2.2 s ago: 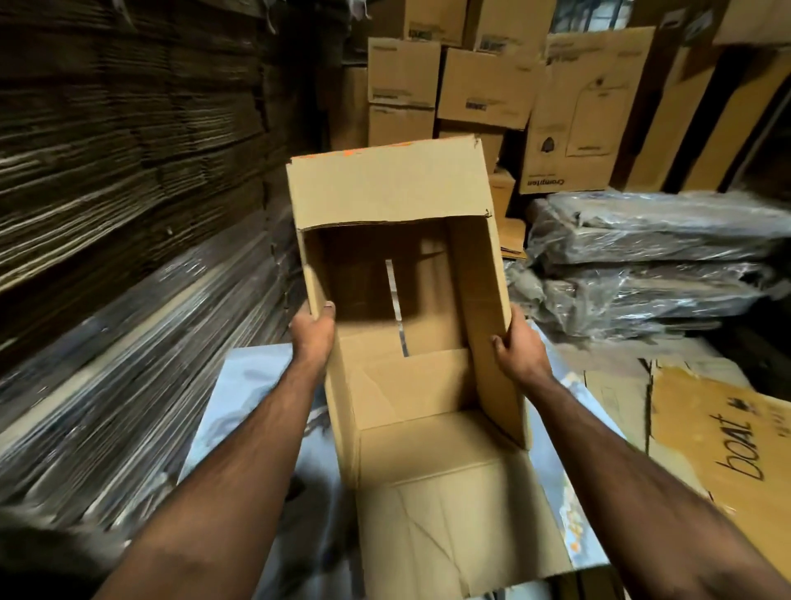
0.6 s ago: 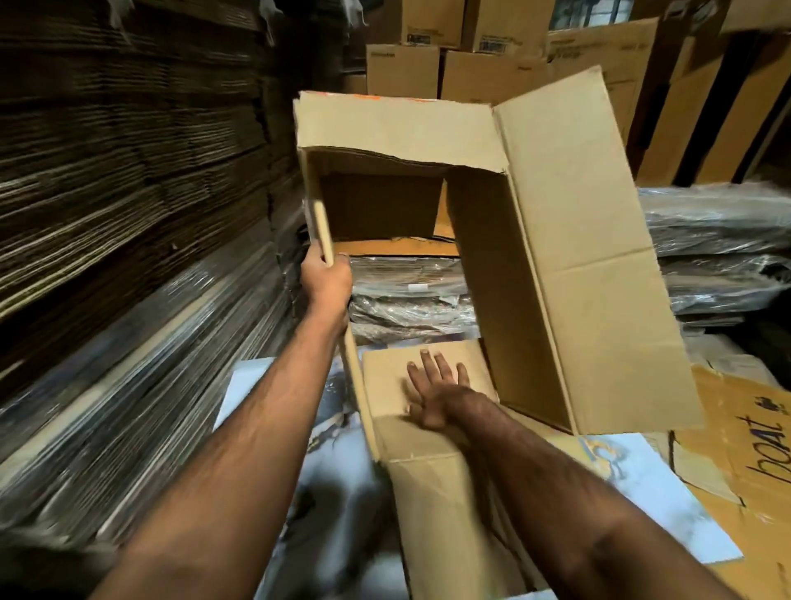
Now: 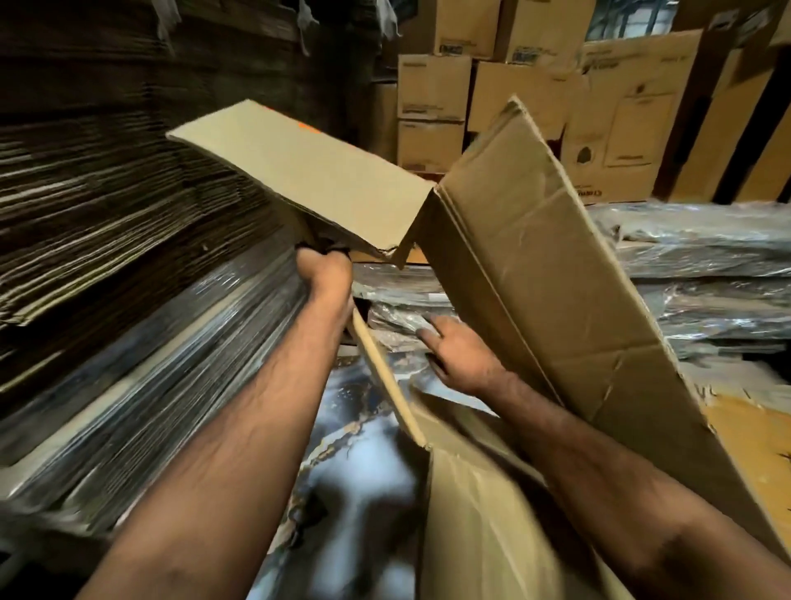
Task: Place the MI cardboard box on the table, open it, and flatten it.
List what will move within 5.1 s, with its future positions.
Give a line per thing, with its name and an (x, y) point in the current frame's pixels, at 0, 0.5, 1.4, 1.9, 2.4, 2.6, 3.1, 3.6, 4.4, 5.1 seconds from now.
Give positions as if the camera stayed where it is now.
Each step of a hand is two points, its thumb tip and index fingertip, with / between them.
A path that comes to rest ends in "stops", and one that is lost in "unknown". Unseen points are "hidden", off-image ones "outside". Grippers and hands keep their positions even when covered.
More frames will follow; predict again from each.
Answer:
tan MI cardboard box with orange-printed tape: (457, 315) (456, 326) (485, 383) (483, 428) (470, 429) (477, 437) (481, 445) (506, 433) (655, 383) outside
left hand: (334, 262)/(328, 253) (322, 301)/(314, 300) (313, 412)/(315, 406) (285, 470)/(295, 459) (296, 510)/(295, 520) (315, 595)/outside (369, 456)/(354, 469) (385, 401)/(402, 419) (571, 404)/(580, 400) outside
right hand: (438, 363)/(428, 333) (449, 266)/(493, 190) (501, 366)/(507, 351) (486, 516)/(483, 505) (386, 500)/(398, 465) (374, 512)/(387, 473) (343, 557)/(398, 499) (470, 558)/(466, 482) outside/(761, 453) outside

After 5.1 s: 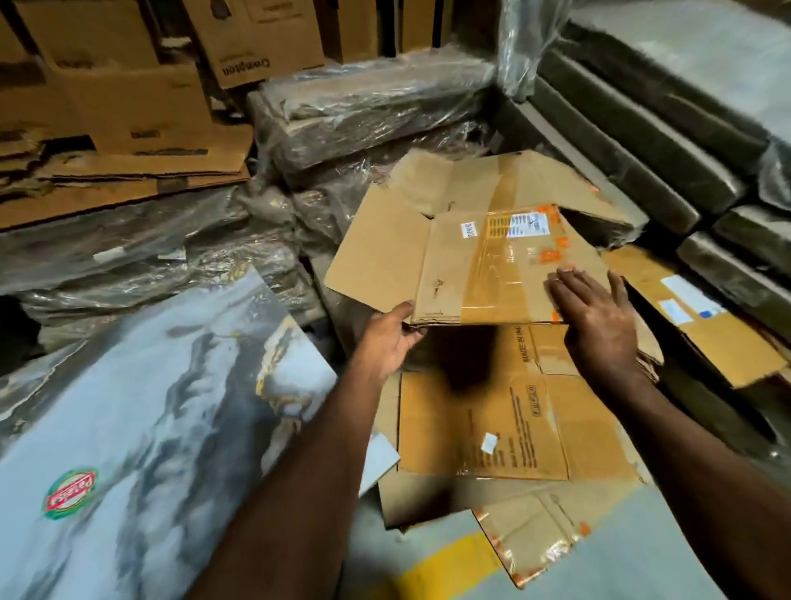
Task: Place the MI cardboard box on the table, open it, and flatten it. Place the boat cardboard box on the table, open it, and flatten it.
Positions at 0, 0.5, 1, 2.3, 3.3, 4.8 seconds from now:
tan MI cardboard box with orange-printed tape: (488, 241) (509, 303) (514, 331) hidden hidden hidden
left hand: (416, 308)/(418, 305) (447, 381)/(445, 373) (433, 414)/(429, 420) outside unknown
right hand: (571, 310)/(556, 274) (520, 420)/(502, 365) (515, 440)/(491, 399) outside outside outside

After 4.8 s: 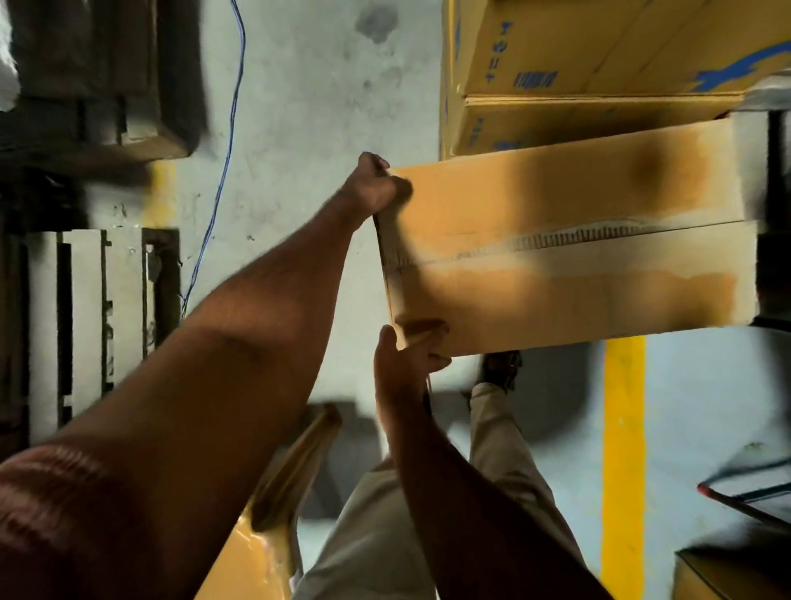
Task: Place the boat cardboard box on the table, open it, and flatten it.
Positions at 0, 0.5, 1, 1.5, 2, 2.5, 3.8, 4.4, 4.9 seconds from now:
orange-brown boat cardboard box with barcode label: (569, 241) (613, 266) (785, 358) hidden hidden hidden hidden hidden hidden
left hand: (408, 189)/(387, 171) (553, 153)/(554, 121) outside unknown
right hand: (385, 329)/(445, 331) (525, 397)/(622, 375) outside unknown

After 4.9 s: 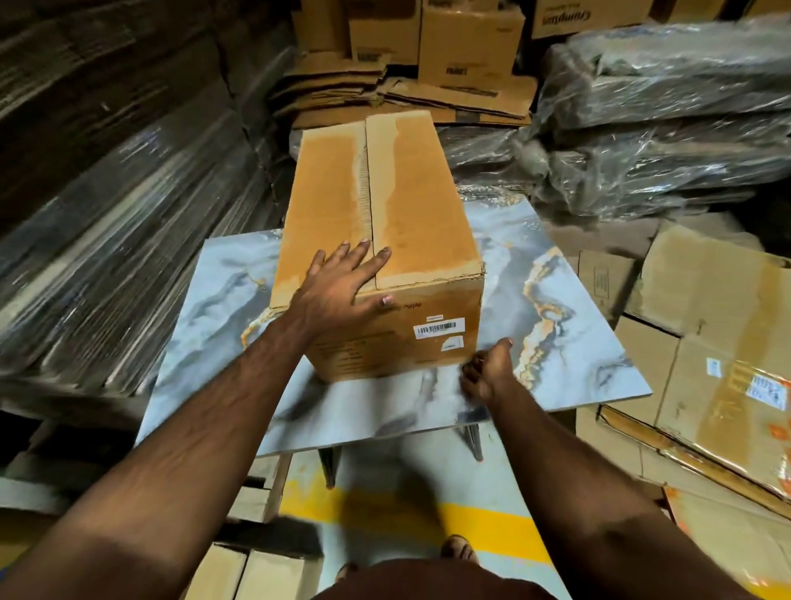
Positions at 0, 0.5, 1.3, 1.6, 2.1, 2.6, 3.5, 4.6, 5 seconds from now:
orange-brown boat cardboard box with barcode label: (377, 247) (342, 233) (316, 210) (368, 239) (394, 252) (394, 254) stops
left hand: (393, 295)/(386, 246) (300, 278)/(294, 239) (222, 264)/(276, 246) (300, 324)/(349, 313) (366, 346)/(388, 363) (331, 303)/(357, 320) (382, 218)/(316, 214) (369, 174)/(330, 201) (360, 205)/(347, 221)
right hand: (509, 337)/(473, 353) (468, 318)/(418, 317) (255, 144)/(280, 94) (287, 242)/(282, 208) (360, 285)/(356, 284) (405, 238)/(395, 243) (423, 202)/(409, 196) (348, 236)/(356, 206) (324, 238)/(340, 211)

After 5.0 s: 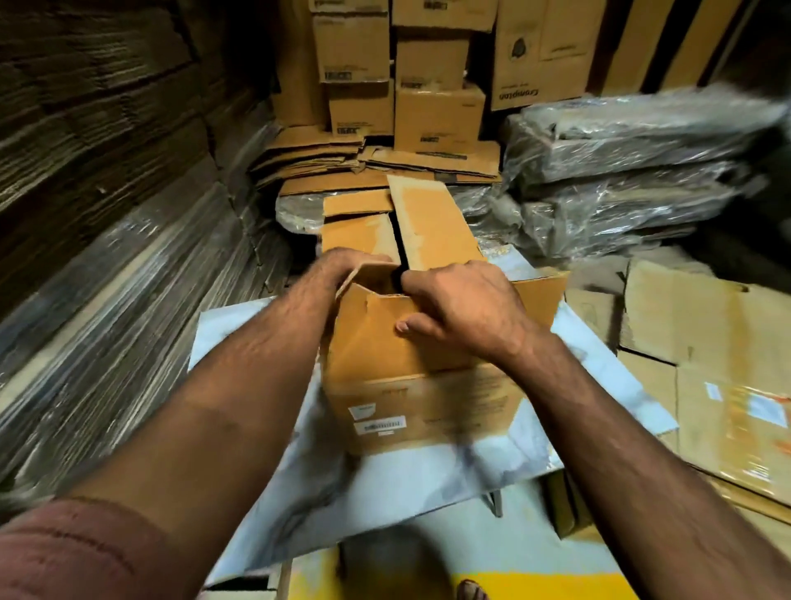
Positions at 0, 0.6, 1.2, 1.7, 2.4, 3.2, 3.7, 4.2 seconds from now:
orange-brown boat cardboard box with barcode label: (426, 322) (425, 342) (424, 333) (422, 327) (434, 333) (443, 322) (437, 307) (423, 308)
left hand: (394, 273)/(378, 289) (350, 313)/(348, 310) (358, 319)/(350, 303) (364, 315)/(351, 287) (387, 296)/(356, 271) (379, 241)/(329, 238) (363, 234)/(328, 233) (363, 228)/(325, 232)
right hand: (391, 315)/(402, 287) (398, 460)/(411, 383) (343, 296)/(369, 271) (362, 291)/(391, 275) (485, 304)/(490, 252) (427, 260)/(423, 226) (415, 222)/(408, 178) (423, 214)/(419, 178)

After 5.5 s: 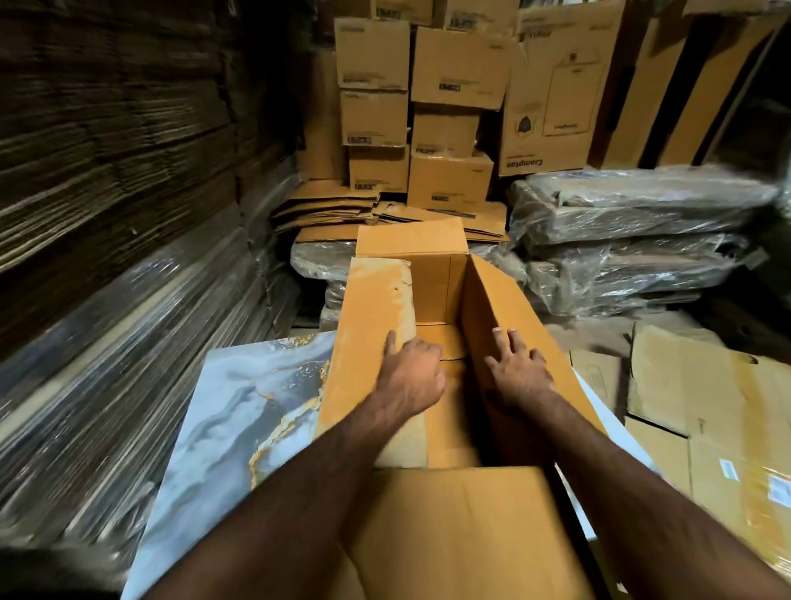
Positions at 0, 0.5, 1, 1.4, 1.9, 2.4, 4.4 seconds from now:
orange-brown boat cardboard box with barcode label: (445, 402) (433, 399) (420, 397) (419, 394) (413, 359) (409, 336) (521, 335)

